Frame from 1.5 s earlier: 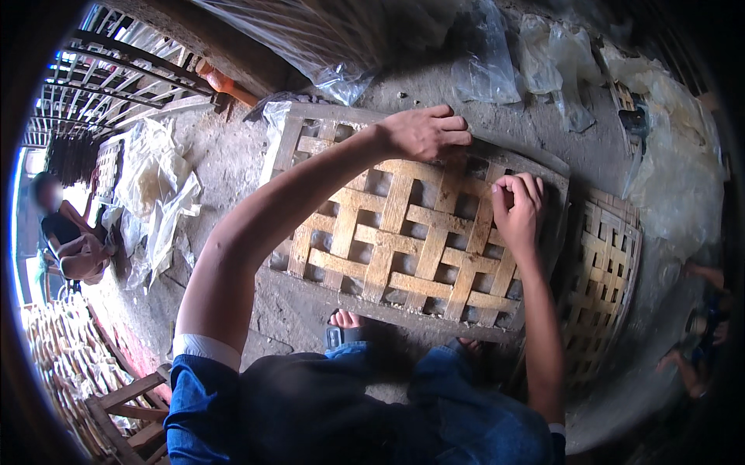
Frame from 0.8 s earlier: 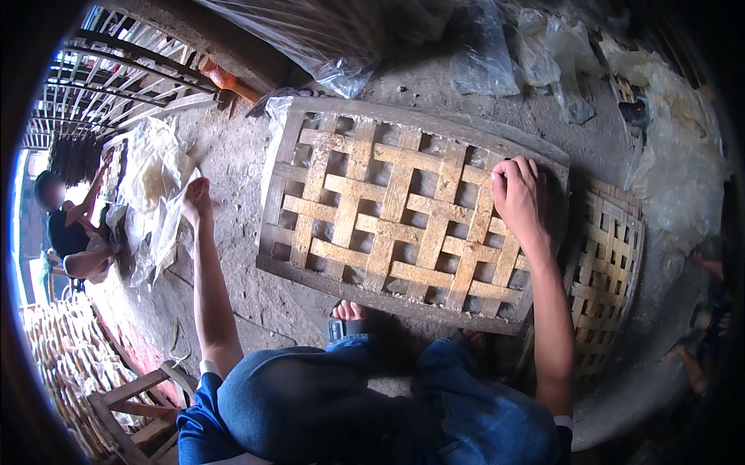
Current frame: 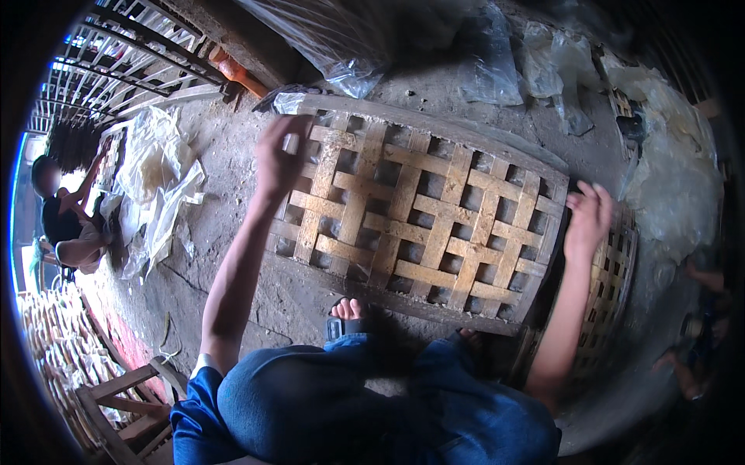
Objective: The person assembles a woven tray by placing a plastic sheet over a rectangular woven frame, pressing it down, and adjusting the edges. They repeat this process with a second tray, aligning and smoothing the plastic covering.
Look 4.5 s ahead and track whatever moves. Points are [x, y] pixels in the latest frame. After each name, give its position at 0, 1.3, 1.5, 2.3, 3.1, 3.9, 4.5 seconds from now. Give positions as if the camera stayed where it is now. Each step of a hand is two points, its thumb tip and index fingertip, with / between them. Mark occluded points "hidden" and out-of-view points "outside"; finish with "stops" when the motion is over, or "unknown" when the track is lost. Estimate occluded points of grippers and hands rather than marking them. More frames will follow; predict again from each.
left hand: [305, 133]/[312, 120] [436, 190]/[448, 183] [430, 178]/[438, 170] [224, 180]/[223, 174] [426, 226]/[443, 205] [432, 223]/[437, 213] [282, 137]/[279, 135]
right hand: [591, 195]/[591, 186] [602, 178]/[610, 168] [565, 199]/[569, 188] [461, 222]/[468, 211] [505, 196]/[505, 197] [503, 215]/[507, 205] [456, 216]/[465, 210]

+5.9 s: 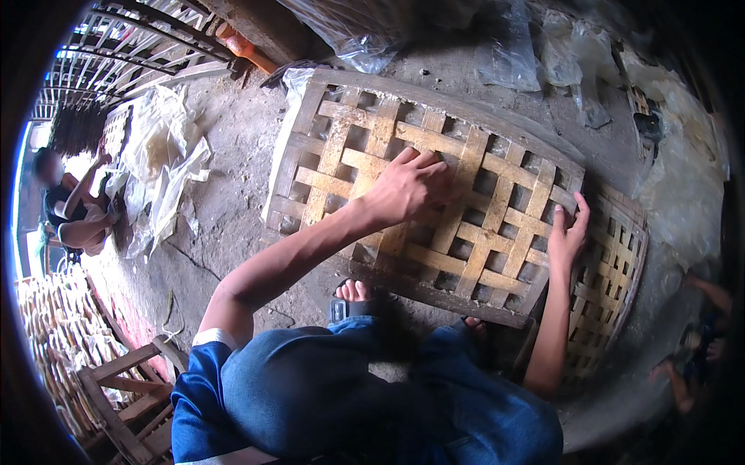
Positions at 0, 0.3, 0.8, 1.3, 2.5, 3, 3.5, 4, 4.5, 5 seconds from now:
left hand: [435, 205]/[451, 191] [429, 202]/[447, 194] [442, 201]/[451, 191] [243, 134]/[244, 130] [451, 199]/[458, 183] [463, 198]/[462, 185] [463, 191]/[460, 181] [356, 128]/[363, 111] [220, 170]/[211, 171] [320, 94]/[314, 83]
right hand: [562, 205]/[578, 192] [559, 205]/[575, 191] [558, 205]/[574, 191] [511, 250]/[514, 242] [569, 197]/[572, 188] [502, 201]/[511, 205] [525, 195]/[529, 201] [617, 189]/[621, 182] [509, 185]/[518, 195] [515, 184]/[520, 192]

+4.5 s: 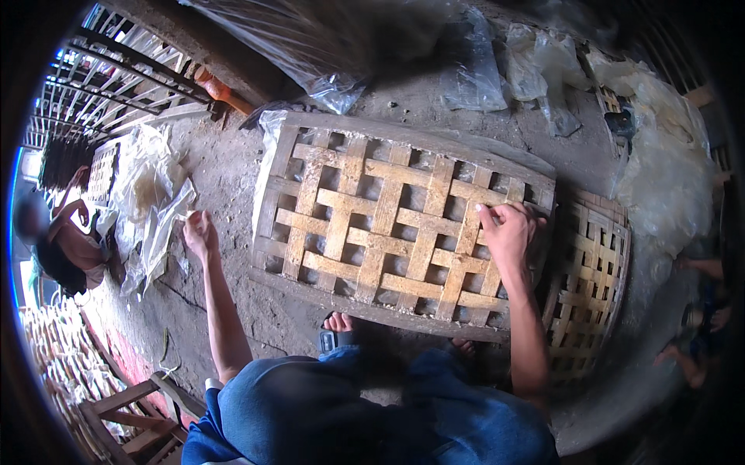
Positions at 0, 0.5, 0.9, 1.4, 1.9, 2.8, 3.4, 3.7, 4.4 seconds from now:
left hand: [205, 211]/[197, 211] [293, 135]/[287, 125] [362, 142]/[338, 139] [360, 140]/[343, 138] [367, 139]/[356, 139] [291, 123]/[286, 122] [268, 150]/[265, 139] [336, 155]/[338, 139] [329, 128]/[324, 130]
right hand: [480, 208]/[491, 216] [486, 206]/[492, 212] [561, 196]/[564, 186] [535, 206]/[540, 198] [532, 207]/[534, 203] stops

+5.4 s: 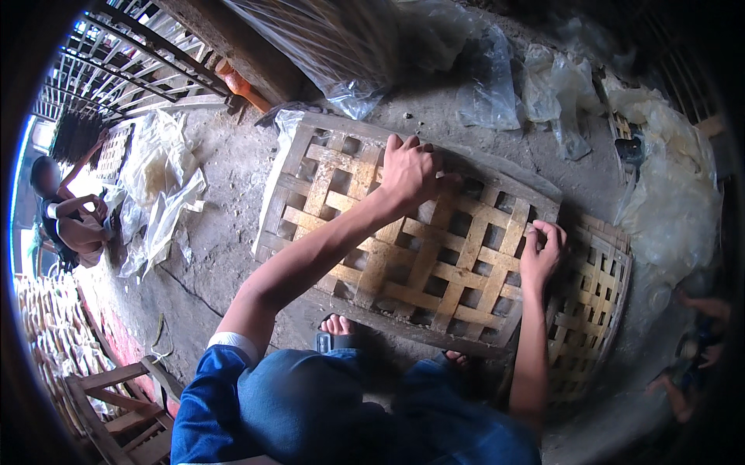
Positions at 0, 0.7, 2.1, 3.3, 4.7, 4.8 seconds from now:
left hand: [458, 180]/[438, 169] [446, 171]/[437, 165] [427, 163]/[396, 166] [406, 155]/[397, 152] [380, 286]/[386, 276] [391, 316]/[400, 302]
right hand: [534, 229]/[538, 226] [532, 229]/[536, 225] [535, 228]/[540, 227] [534, 229]/[539, 227] [481, 289]/[487, 274] [480, 292]/[485, 277]

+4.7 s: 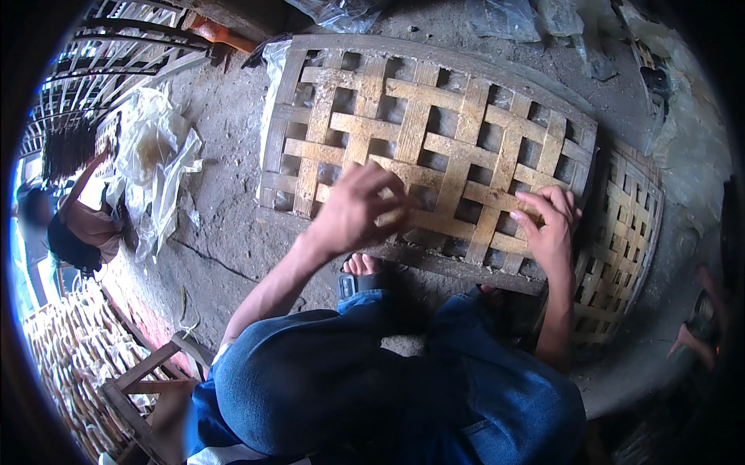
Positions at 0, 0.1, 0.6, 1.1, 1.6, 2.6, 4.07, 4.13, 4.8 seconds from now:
left hand: [402, 215]/[408, 203] [417, 250]/[427, 232] [418, 266]/[446, 253] [404, 251]/[421, 245] [409, 253]/[426, 246] [240, 191]/[246, 185] [281, 182]/[268, 163] [295, 181]/[288, 162] [420, 273]/[445, 255]
right hand: [516, 214]/[521, 197] [515, 218]/[519, 201] [467, 276]/[465, 258] [473, 262]/[472, 248] [477, 257]/[473, 248] [412, 245]/[386, 232] [640, 292]/[645, 282] [624, 283]/[627, 273] [481, 277]/[470, 260]

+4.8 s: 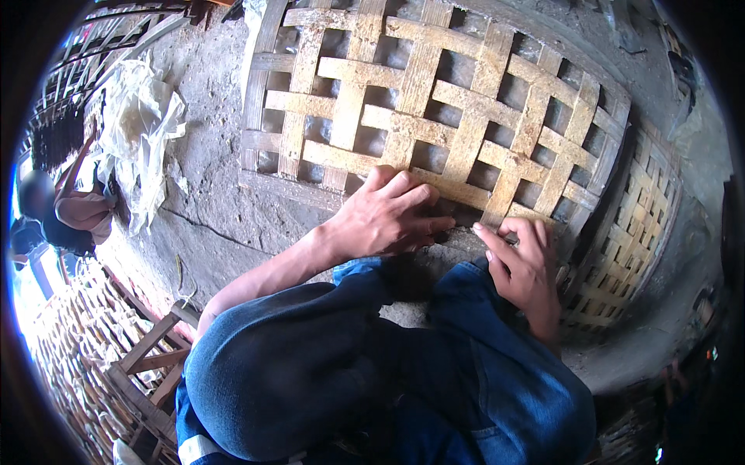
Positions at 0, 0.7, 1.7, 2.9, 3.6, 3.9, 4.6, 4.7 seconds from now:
left hand: [425, 242]/[453, 223] [418, 239]/[446, 223] [425, 216]/[449, 215] [390, 256]/[413, 221] [426, 251]/[436, 191] [431, 251]/[438, 189] [423, 243]/[436, 189] [425, 248]/[436, 189]
right hand: [493, 251]/[482, 231] [501, 244]/[490, 238] [621, 260]/[630, 250] [510, 226]/[551, 191] [453, 204]/[474, 155] [600, 241]/[637, 233] [580, 209]/[616, 191] [585, 211]/[623, 196]

